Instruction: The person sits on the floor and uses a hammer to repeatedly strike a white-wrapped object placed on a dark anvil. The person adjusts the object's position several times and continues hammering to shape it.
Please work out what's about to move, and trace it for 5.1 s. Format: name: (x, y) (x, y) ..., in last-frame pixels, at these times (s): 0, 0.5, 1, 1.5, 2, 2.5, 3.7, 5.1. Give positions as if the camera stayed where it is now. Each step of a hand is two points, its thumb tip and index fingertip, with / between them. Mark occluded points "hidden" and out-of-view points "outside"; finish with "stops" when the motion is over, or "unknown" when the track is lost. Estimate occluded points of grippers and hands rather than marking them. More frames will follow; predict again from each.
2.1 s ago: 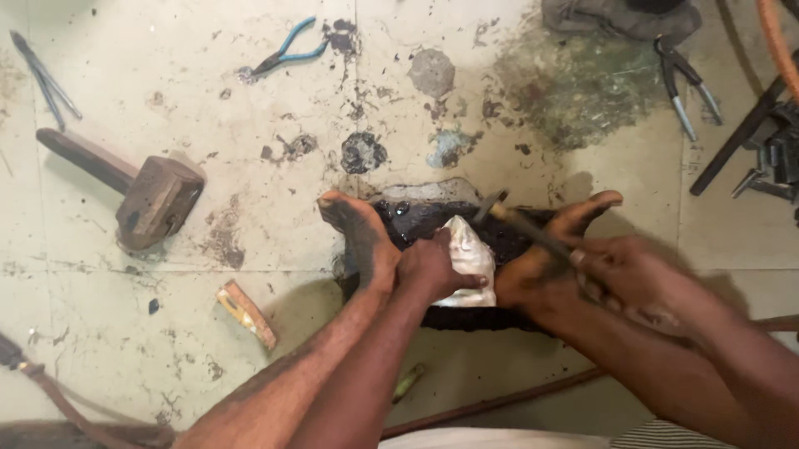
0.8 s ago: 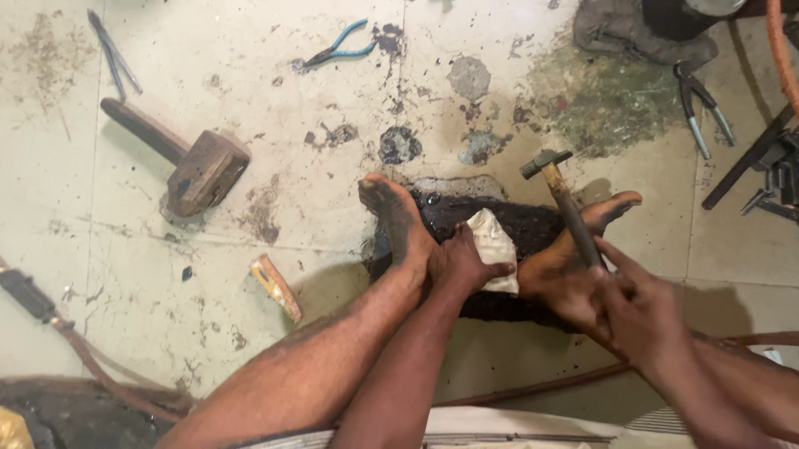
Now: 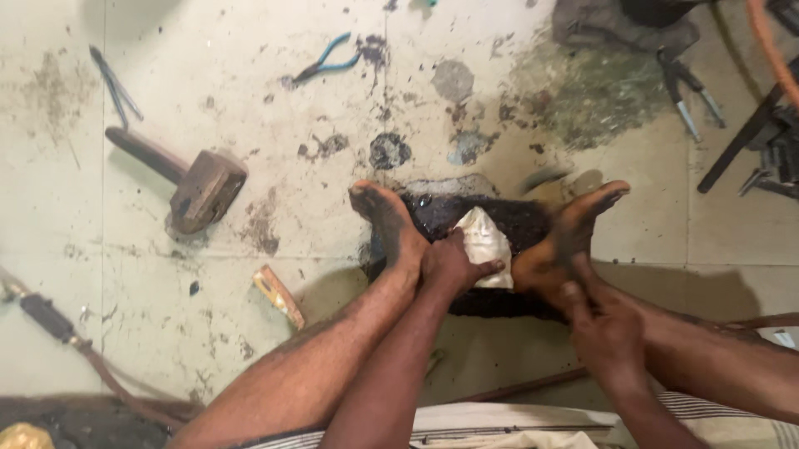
small hammer with wooden handle: (568, 237) (514, 248) (654, 159) (540, 239) (639, 122) (536, 235) (555, 236) (643, 114)
right hand: (560, 295)/(568, 267) (554, 271)/(547, 236) (618, 240)/(627, 212) (561, 270)/(552, 251) (627, 222)/(630, 183) (567, 272)/(552, 244) (597, 286)/(588, 256) (647, 183)/(654, 152)

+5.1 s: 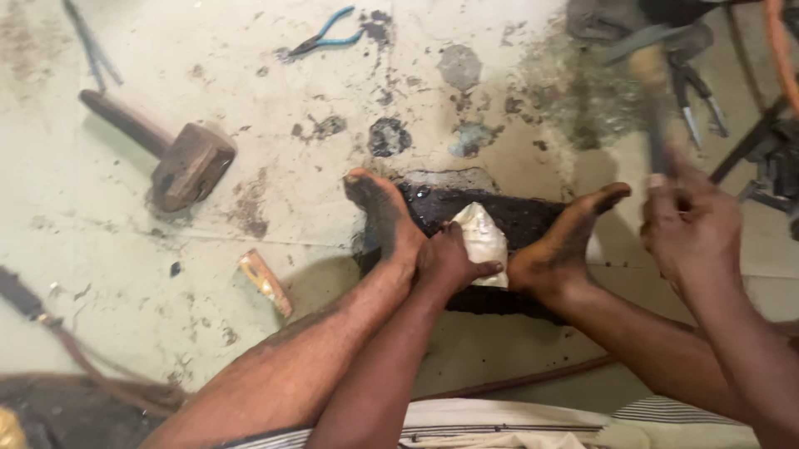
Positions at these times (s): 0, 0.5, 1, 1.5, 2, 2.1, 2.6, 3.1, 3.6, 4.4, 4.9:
small hammer with wooden handle: (655, 118) (539, 207) (508, 121) (541, 162) (510, 211) (514, 180) (522, 180) (528, 221) (542, 219) hidden hidden
curved silver-white metal sheet: (483, 243) (483, 244) (486, 239) (492, 234) (496, 233) (496, 229) (495, 231) (488, 229) (488, 235) (479, 227) (476, 252)
left hand: (500, 268)/(449, 220) (497, 270)/(445, 218) (506, 266)/(448, 218) (516, 262)/(457, 213) (519, 258)/(459, 211) (517, 257)/(459, 212) (516, 257)/(458, 216) (508, 255)/(460, 222) (506, 261)/(461, 232) (475, 236)/(443, 213) (115, 382)/(54, 310)
right hand: (653, 189)/(661, 158) (579, 236)/(574, 216) (556, 179)/(544, 141) (576, 233)/(575, 185) (551, 221)/(538, 174) (553, 227)/(531, 184) (568, 224)/(561, 185) (562, 250)/(556, 231) (557, 259)/(549, 238) (681, 381)/(695, 349) (632, 355)/(660, 315)

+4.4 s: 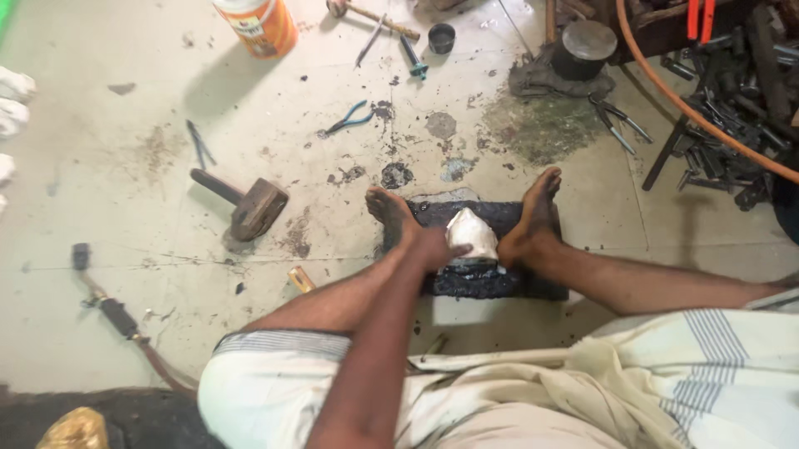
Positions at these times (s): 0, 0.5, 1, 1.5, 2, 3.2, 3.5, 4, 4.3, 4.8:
curved silver-white metal sheet: (472, 236) (467, 243) (467, 243) (467, 243) (467, 243) (529, 239) (504, 270) (481, 285) (482, 287) (497, 294)
black pitch-coated board with conical mould: (477, 252) (477, 252) (477, 252) (482, 267) (494, 276) (479, 260) stops
left hand: (473, 248)/(447, 239) (231, 288)/(199, 250) (373, 257)/(355, 216) (405, 252)/(415, 209) (410, 306)/(398, 267) (419, 252)/(385, 233) (425, 255)/(395, 233) (448, 266)/(450, 250) (472, 280)/(474, 276) (462, 294)/(457, 253)
right hand: (663, 330)/(672, 307) (609, 308)/(629, 280) (584, 295)/(620, 270) (539, 287)/(593, 275) (569, 276)/(588, 262) (536, 266)/(552, 215) (517, 295)/(519, 236) (489, 312)/(494, 254) (484, 315)/(493, 257) (529, 340)/(554, 255)

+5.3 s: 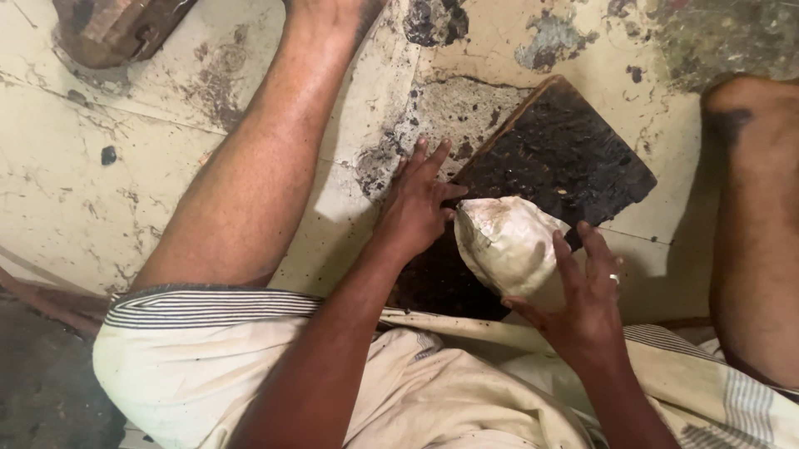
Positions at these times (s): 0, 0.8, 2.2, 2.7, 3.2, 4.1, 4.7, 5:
left hand: (453, 214)/(463, 193) (458, 221)/(467, 192) (469, 240)/(482, 197) (480, 229)/(488, 210) (459, 261)/(490, 203) (452, 249)/(484, 207) (462, 277)/(512, 218) (462, 264)/(506, 209)
right hand: (509, 306)/(556, 230) (502, 303)/(560, 233) (489, 282)/(525, 209) (493, 301)/(552, 211) (518, 322)/(594, 235) (491, 309)/(550, 224) (508, 317)/(588, 243) (515, 359)/(541, 299)

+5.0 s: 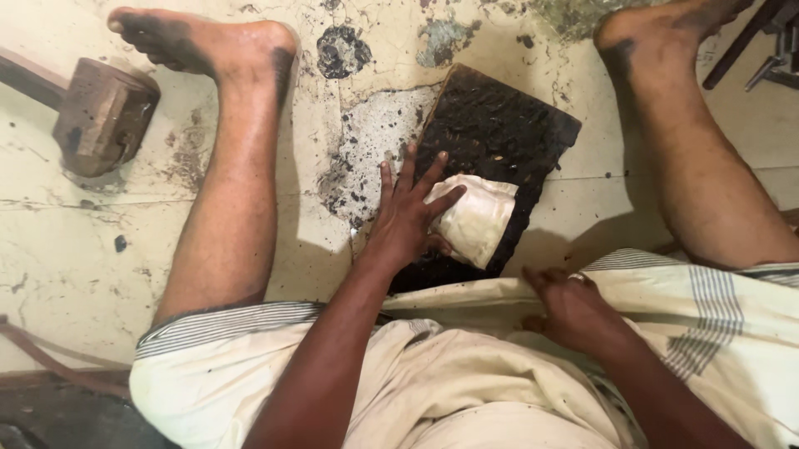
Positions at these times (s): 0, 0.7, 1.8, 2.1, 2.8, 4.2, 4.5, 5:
curved silver-white metal sheet: (474, 220) (465, 213) (525, 201) (641, 166) (468, 214) (471, 217) (464, 209) (558, 204)
left hand: (442, 253)/(463, 192) (423, 240)/(423, 170) (413, 219)/(370, 119) (404, 205)/(363, 128) (438, 225)/(455, 189) (423, 198)/(425, 154) (408, 165)/(389, 131) (416, 163)/(446, 132)
right hand: (519, 326)/(529, 265) (477, 271)/(509, 202) (513, 244)/(546, 173) (606, 214)/(655, 165) (463, 261)/(479, 176) (479, 264)/(508, 192) (473, 255)/(479, 174) (637, 227)/(580, 159)

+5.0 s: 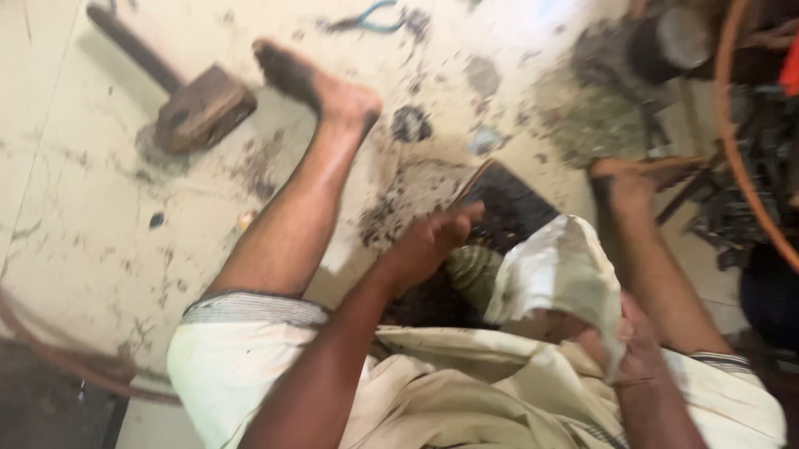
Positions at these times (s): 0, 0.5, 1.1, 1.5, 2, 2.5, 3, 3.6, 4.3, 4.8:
curved silver-white metal sheet: (559, 284) (534, 299) (488, 307) (513, 329) (520, 339) (508, 338) (506, 335) (503, 337) (517, 351) (525, 353)
left hand: (467, 224)/(481, 210) (463, 301)/(493, 256) (410, 321)/(450, 291) (444, 358)/(469, 291) (458, 388)/(479, 299) (444, 366)/(467, 303) (426, 345)/(470, 317) (425, 356)/(468, 324) (467, 410)/(495, 391) (468, 437)/(494, 342)
right hand: (622, 310)/(576, 256) (562, 313)/(526, 281) (532, 338)/(512, 314) (537, 351)/(521, 327) (550, 348)/(534, 333) (541, 361)/(528, 336) (543, 370)/(527, 342) (551, 366)/(530, 336) (553, 357)/(534, 335) (561, 348)/(545, 337)

